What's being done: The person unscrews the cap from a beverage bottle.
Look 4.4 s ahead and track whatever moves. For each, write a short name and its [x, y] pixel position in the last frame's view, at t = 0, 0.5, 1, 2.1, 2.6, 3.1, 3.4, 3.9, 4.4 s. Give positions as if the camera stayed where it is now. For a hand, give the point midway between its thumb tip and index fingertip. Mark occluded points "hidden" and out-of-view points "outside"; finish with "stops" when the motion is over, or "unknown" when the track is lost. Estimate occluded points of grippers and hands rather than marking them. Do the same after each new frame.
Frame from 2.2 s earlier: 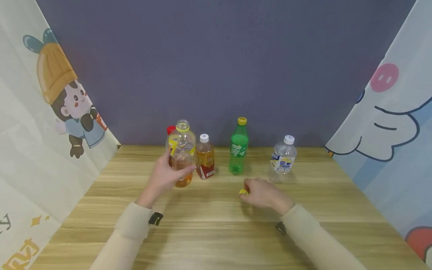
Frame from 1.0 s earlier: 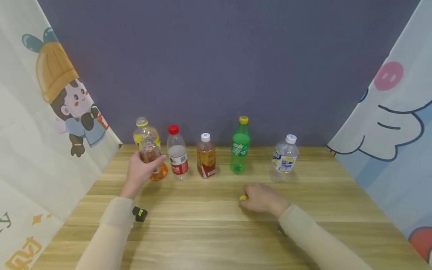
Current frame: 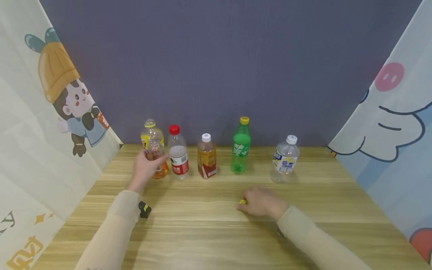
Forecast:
left hand: [161, 152] [161, 154] [158, 157] [154, 172] [169, 176] [175, 162] [178, 158] stops
right hand: [244, 209] [244, 209] [244, 210] [245, 209] [243, 201] [236, 195] [232, 190] [226, 186] [224, 187]

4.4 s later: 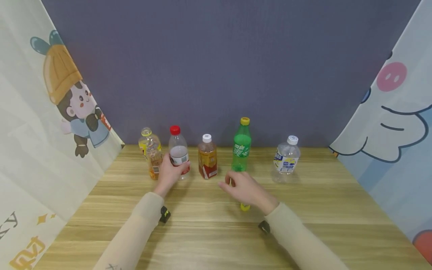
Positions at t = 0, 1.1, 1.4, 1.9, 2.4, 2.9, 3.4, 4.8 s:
clear water bottle with red and white label: [179, 154] [184, 158] [186, 160] [191, 162] [197, 165] [203, 165] [207, 165] [216, 172]
red bottle cap: [175, 130] [192, 137] [196, 140] [206, 147] [220, 151] [228, 156] [236, 156] [243, 161]
left hand: [181, 158] [186, 163] [188, 165] [191, 167] [195, 170] [200, 168] [204, 168] [214, 178]
right hand: [224, 187] [217, 168] [214, 163] [212, 157] [221, 156] [231, 155] [240, 154] [246, 160]

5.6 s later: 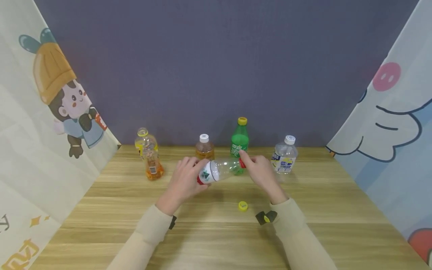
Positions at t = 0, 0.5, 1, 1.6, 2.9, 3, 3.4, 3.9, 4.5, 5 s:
right hand: [248, 162] [246, 165] [243, 165] [248, 163] [241, 168] [241, 166] [243, 163] [244, 164] [243, 161] [247, 165]

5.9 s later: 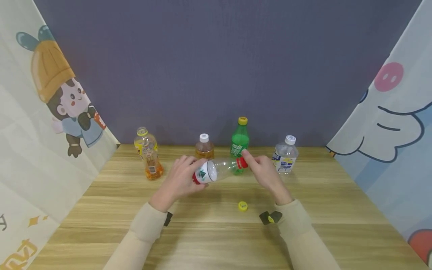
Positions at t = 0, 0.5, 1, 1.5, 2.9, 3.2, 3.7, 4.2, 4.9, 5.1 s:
clear water bottle with red and white label: [210, 171] [210, 171] [210, 170] [210, 171] [210, 171] [209, 170] [205, 164] [200, 160] [192, 155] [191, 154]
left hand: [208, 176] [208, 176] [208, 176] [208, 176] [208, 176] [208, 175] [204, 170] [200, 165] [193, 161] [192, 161]
right hand: [252, 163] [244, 164] [249, 163] [242, 161] [247, 162] [249, 162] [248, 162] [243, 163] [240, 170] [239, 173]

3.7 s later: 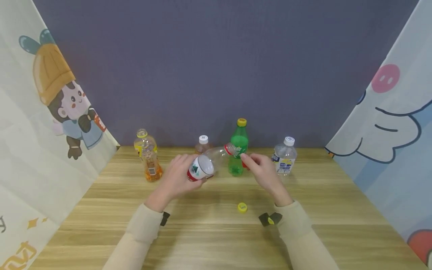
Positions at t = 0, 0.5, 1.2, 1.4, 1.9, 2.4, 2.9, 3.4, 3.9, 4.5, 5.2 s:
clear water bottle with red and white label: [205, 165] [200, 161] [192, 157] [190, 156] [184, 156] [179, 155] [179, 155] [178, 155] stops
red bottle cap: [245, 164] [241, 164] [241, 169] [240, 170] [237, 176] [233, 183] [230, 190] [228, 196] [226, 203] [223, 208] [224, 209]
left hand: [203, 171] [199, 167] [192, 163] [191, 162] [186, 162] [182, 161] [181, 161] [179, 160] [179, 159] stops
right hand: [247, 163] [243, 165] [239, 172] [238, 175] [236, 180] [233, 188] [231, 195] [229, 202] [227, 210] [225, 215] [226, 217]

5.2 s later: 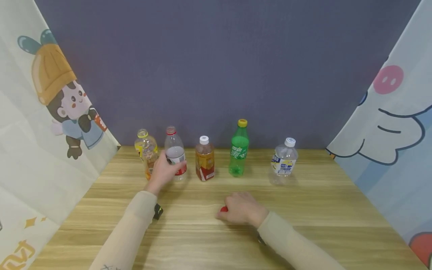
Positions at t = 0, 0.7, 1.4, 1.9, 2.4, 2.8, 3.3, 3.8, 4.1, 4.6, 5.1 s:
brown tea bottle with white cap: [205, 159] [205, 159] [205, 159] [205, 159] [205, 159] [205, 159] [205, 158] [206, 159] [208, 161] [212, 162] [215, 165]
left hand: [178, 157] [181, 164] [182, 176] [194, 175] [201, 167] [207, 162] [206, 162] [208, 161] [210, 163] [213, 163] [216, 167]
right hand: [226, 218] [227, 218] [227, 217] [227, 214] [225, 209] [226, 207] [226, 202] [227, 196] [227, 191] [230, 186] [234, 180]

